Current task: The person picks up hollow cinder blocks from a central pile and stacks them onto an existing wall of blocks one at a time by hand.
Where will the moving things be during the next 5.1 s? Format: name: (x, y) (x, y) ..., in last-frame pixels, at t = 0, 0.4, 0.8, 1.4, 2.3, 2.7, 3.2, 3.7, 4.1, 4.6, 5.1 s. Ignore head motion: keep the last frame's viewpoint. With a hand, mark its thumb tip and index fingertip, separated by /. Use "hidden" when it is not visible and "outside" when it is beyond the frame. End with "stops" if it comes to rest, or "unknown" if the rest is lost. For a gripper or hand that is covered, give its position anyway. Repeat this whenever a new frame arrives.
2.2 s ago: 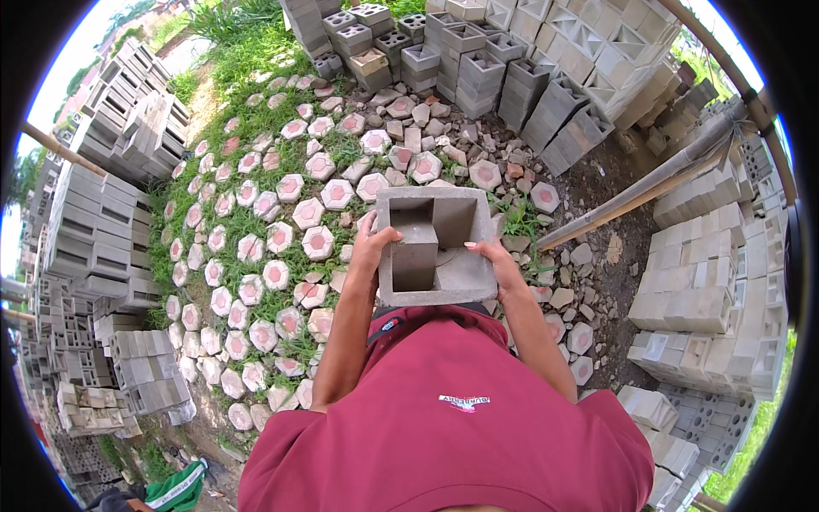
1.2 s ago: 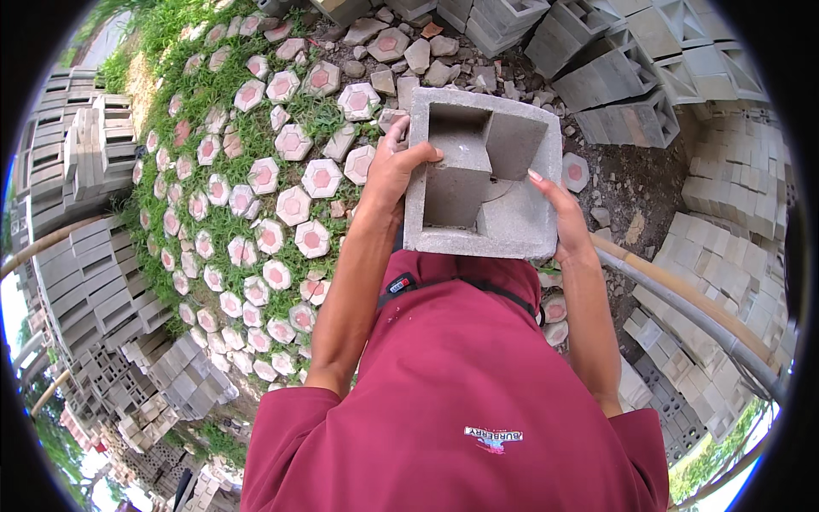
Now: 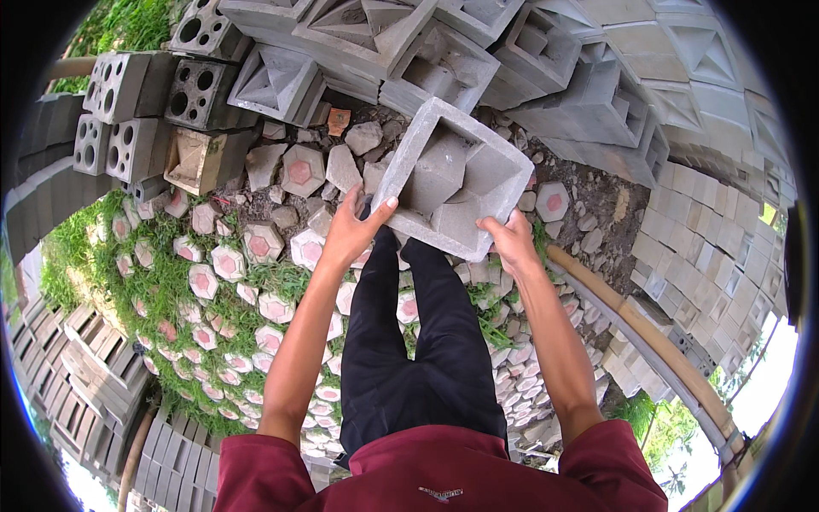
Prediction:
gray square cinder block with angular dividers: (454, 179) (466, 89) (462, 66) (488, 77) (488, 77) (488, 77) (488, 77) hidden hidden hidden hidden
left hand: (390, 202)/(358, 186) (425, 109)/(425, 114) (423, 86)/(422, 92) (417, 118)/(400, 114) (473, 352)/(476, 332) (488, 445)/(493, 434) (510, 465)/(511, 458) (533, 475)/(532, 471) (516, 484)/(514, 481) (520, 489)/(519, 486) (528, 495)/(526, 492)
right hand: (481, 220)/(484, 205) (481, 126)/(483, 119) (476, 101)/(476, 99) (493, 115)/(485, 118) (479, 380)/(474, 371) (472, 458)/(470, 456) (485, 477)/(483, 473) (498, 487)/(497, 484) (496, 491)/(496, 489) (501, 494)/(500, 492) (508, 500)/(508, 497)

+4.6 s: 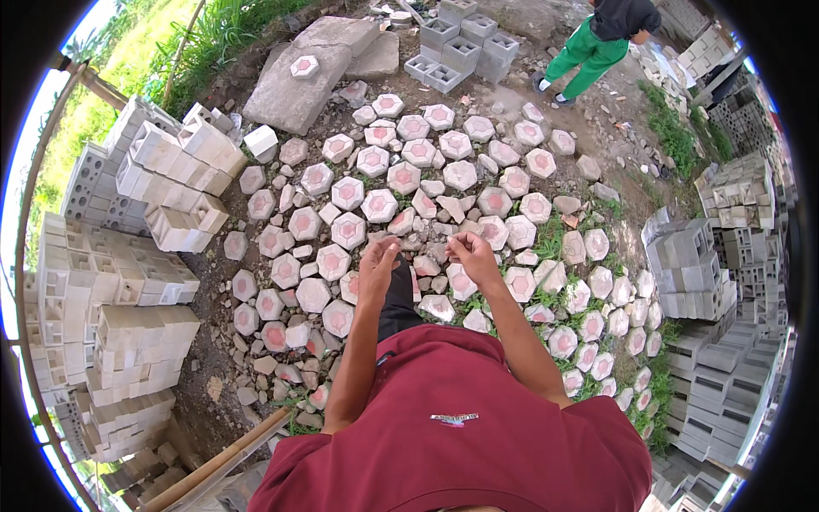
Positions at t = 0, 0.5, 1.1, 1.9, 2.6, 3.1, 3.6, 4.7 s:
gray square cinder block with curved dividers: (442, 77) (442, 77) (442, 77) (442, 77) (442, 77) (443, 79) (443, 84) (482, 4)
left hand: (393, 245)/(396, 239) (397, 95)/(401, 98) (412, 39)/(413, 43) (437, 1)/(439, 6) (440, 36)/(439, 42) (433, 82)/(427, 88) (433, 88)/(429, 93) outside/(472, 4)
right hand: (452, 240)/(450, 243) (454, 115)/(452, 120) (474, 40)/(473, 44) (468, 7)/(467, 11) (452, 44)/(456, 48) (449, 83)/(460, 92) (450, 90)/(455, 94) (509, 26)/(506, 35)

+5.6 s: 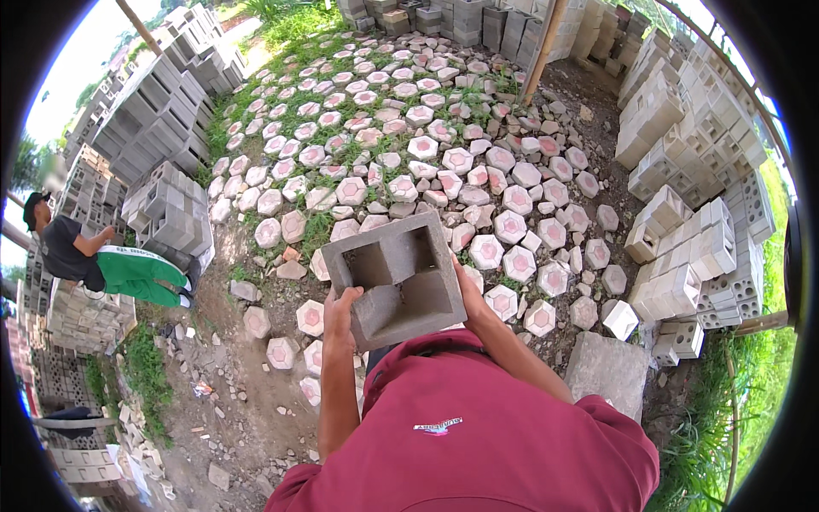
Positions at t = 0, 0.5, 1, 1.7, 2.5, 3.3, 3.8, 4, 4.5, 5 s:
gray square cinder block with curved dividers: (394, 279) (406, 167) (411, 104) (431, 27) (427, 13) outside outside (461, 4) (471, 22) (477, 32)
left hand: (356, 289)/(357, 280) (354, 158)/(367, 176) (365, 99)/(381, 114) (408, 33)/(406, 41) (411, 14)/(412, 22) outside/(421, 1) outside/(439, 0) outside/(447, 7) (459, 22)/(458, 26) (465, 33)/(465, 35)
right hand: (455, 257)/(429, 263) (465, 162)/(448, 175) (460, 106)/(444, 117) (474, 27)/(453, 44) (462, 12)/(452, 26) outside/(444, 3) outside/(462, 4) (462, 5)/(466, 12) (470, 23)/(473, 30) (479, 34)/(479, 43)

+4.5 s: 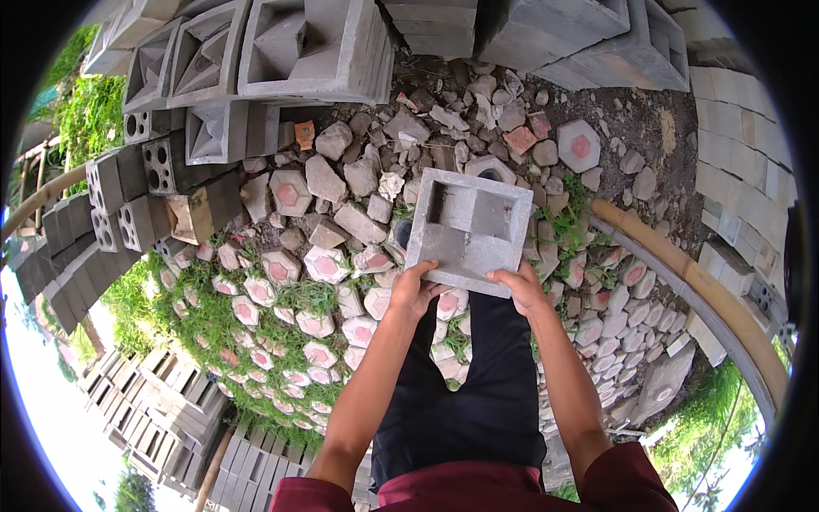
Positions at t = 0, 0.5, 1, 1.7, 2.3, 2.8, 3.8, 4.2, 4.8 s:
gray square cinder block with curved dividers: (468, 232) (455, 152) (431, 101) (424, 83) (424, 82) (424, 82) (424, 82) (424, 82) hidden
left hand: (433, 263)/(434, 261) (430, 193)/(431, 192) (411, 125)/(412, 124) (402, 102)/(402, 104) (402, 120)/(404, 121) (433, 146)/(434, 143) (491, 416)/(496, 403) (489, 484)/(495, 475) (529, 489)/(530, 484)
right hand: (492, 278)/(495, 251) (482, 182)/(488, 191) (447, 124)/(448, 125) (438, 104)/(437, 104) (453, 113)/(448, 124) (494, 165)/(492, 166) (493, 456)/(501, 449) (469, 485)/(473, 479) (502, 504)/(502, 501)

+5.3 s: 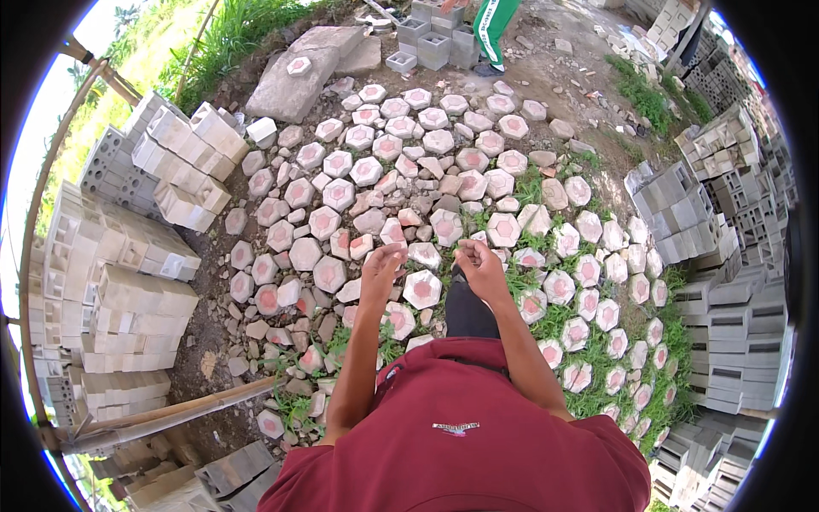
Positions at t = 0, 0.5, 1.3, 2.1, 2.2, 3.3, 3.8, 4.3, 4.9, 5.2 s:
left hand: (397, 252)/(401, 243) (400, 156)/(401, 154) (308, 84)/(315, 86) (326, 35)/(330, 37) (326, 29)/(330, 31) outside/(358, 2) (370, 3)/(372, 6) (388, 53)/(386, 52) (396, 64)/(394, 66) (391, 57)/(392, 58)
right hand: (459, 250)/(462, 242) (450, 150)/(450, 147) (378, 84)/(383, 86) (365, 30)/(368, 32) (364, 28)/(368, 31) (388, 12)/(391, 17) (397, 12)/(399, 17) (407, 61)/(417, 66) (408, 71)/(415, 75) (404, 65)/(410, 69)

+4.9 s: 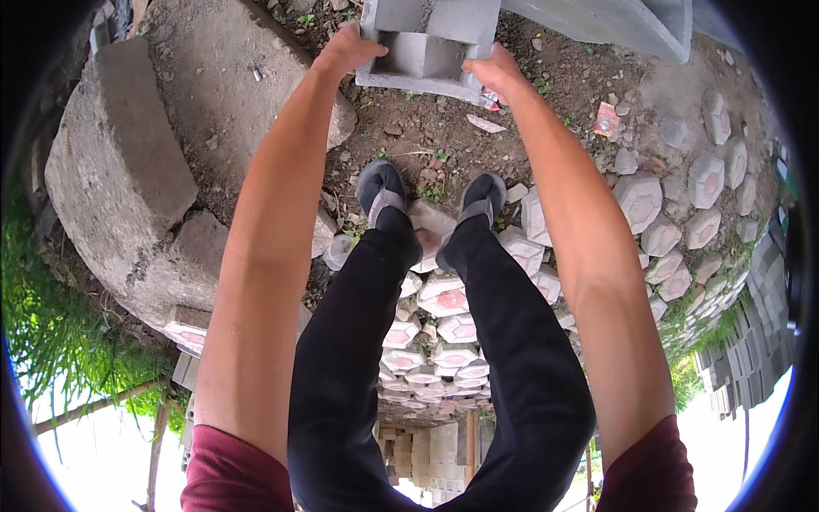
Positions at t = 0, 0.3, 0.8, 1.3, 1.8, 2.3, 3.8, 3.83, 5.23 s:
gray square cinder block with curved dividers: (426, 41) (438, 59) outside hidden outside outside (581, 511) (582, 510) (576, 488)
left hand: (382, 46)/(364, 34) (365, 63)/(355, 44) outside/(365, 435) unknown
right hand: (461, 64)/(481, 54) (470, 96)/(486, 83) (611, 486)/(667, 408) unknown

